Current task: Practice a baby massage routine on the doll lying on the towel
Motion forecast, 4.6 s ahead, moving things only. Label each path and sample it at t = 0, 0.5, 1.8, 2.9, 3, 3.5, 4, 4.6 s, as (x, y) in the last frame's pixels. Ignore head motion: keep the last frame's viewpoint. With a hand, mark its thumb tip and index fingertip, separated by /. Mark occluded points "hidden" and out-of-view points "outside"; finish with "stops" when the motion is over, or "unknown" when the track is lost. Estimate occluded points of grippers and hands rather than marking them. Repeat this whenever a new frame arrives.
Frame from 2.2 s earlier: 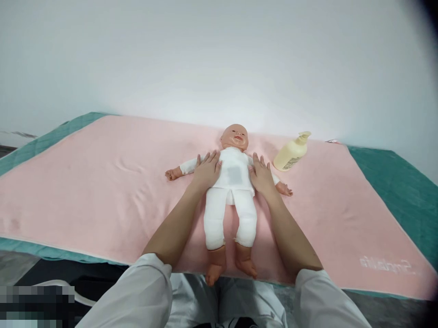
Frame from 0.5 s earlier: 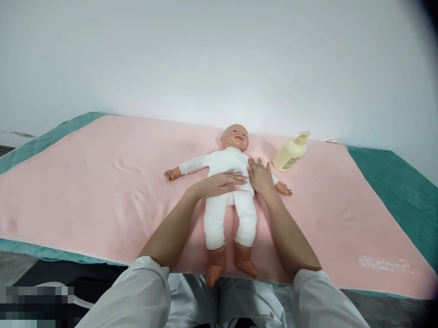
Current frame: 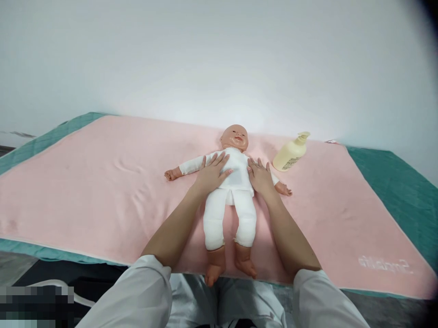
left hand: (230, 169)/(229, 156) (219, 163)/(223, 154) (221, 164)/(223, 153) (177, 180)/(161, 171) (179, 180)/(156, 173) (185, 176)/(168, 171) (175, 163)/(164, 160) (217, 171)/(212, 157)

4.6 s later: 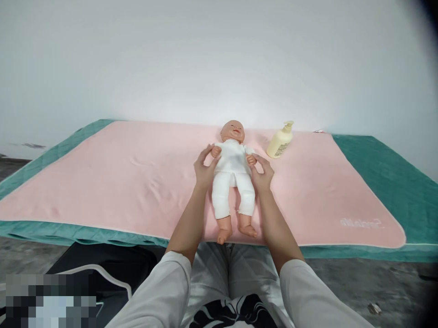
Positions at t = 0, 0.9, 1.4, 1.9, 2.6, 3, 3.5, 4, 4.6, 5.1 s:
left hand: (218, 156)/(213, 146) (233, 169)/(236, 157) (217, 158)/(210, 148) (184, 154)/(180, 156) (196, 148)/(182, 139) (225, 157)/(225, 151) (229, 163)/(234, 161) (226, 162)/(229, 158) (191, 152)/(178, 146) (193, 159)/(176, 162)

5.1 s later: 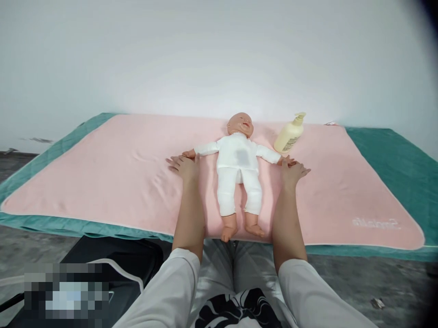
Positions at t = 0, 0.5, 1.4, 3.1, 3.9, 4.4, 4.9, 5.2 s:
left hand: (196, 154)/(179, 157) (197, 147)/(179, 141) (234, 162)/(242, 155) unknown

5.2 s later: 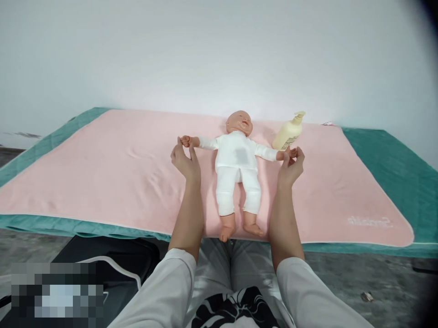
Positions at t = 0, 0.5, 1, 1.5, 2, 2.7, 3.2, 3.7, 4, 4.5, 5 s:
left hand: (190, 145)/(179, 137) (190, 150)/(182, 152) (204, 145)/(187, 133) (231, 153)/(230, 145) (234, 158)/(239, 154) (209, 146)/(198, 137) (192, 151)/(178, 153) (192, 149)/(181, 145) (203, 148)/(191, 139) (231, 160)/(231, 149) (235, 164)/(235, 153)
right hand: (288, 154)/(297, 147) (288, 157)/(288, 163) (283, 154)/(291, 147) (255, 162)/(253, 155) (249, 165)/(246, 162) (275, 155)/(282, 148) (283, 157)/(293, 160) (286, 157)/(293, 155) (278, 154)/(286, 147) (249, 166)/(247, 156) (248, 166)/(247, 155)

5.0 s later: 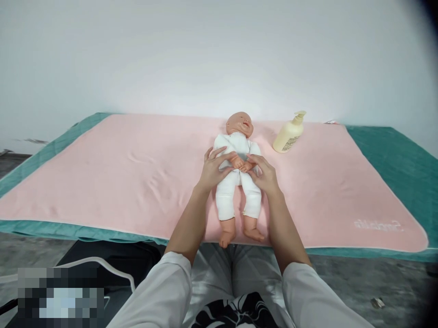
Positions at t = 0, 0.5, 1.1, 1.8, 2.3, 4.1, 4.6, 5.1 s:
left hand: (235, 167)/(234, 155) (197, 149)/(182, 140) (186, 153)/(179, 157) (194, 147)/(181, 137) (231, 161)/(229, 146) (194, 150)/(186, 148) (189, 153)/(182, 160) (204, 141)/(188, 136)
right hand: (248, 169)/(246, 157) (280, 156)/(290, 147) (288, 159)/(291, 164) (284, 155)/(295, 148) (255, 165)/(254, 155) (289, 155)/(287, 154) (282, 161)/(286, 155) (266, 147)/(289, 141)

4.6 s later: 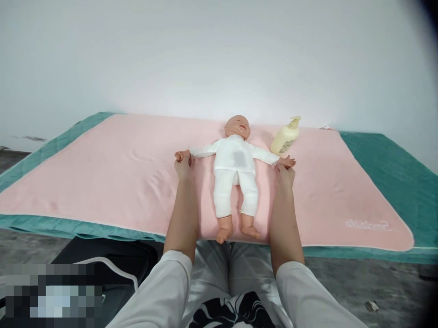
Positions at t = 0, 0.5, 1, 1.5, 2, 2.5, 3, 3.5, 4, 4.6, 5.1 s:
left hand: (189, 153)/(182, 159) (203, 142)/(189, 137) (215, 136)/(202, 121) (218, 139)/(214, 127) (214, 128)/(199, 118) (205, 144)/(185, 135) (208, 169)/(197, 156) (207, 169)/(188, 154) (203, 140)/(183, 133) (215, 134)/(208, 122) unknown
right hand: (278, 163)/(282, 158) (263, 150)/(284, 144) (258, 139)/(265, 130) (255, 140)/(256, 131) (259, 135)/(267, 127) (267, 150)/(279, 142) (268, 173)/(266, 170) (262, 174)/(265, 167) (266, 144)/(276, 137) (256, 134)/(257, 127) (255, 134)/(256, 131)

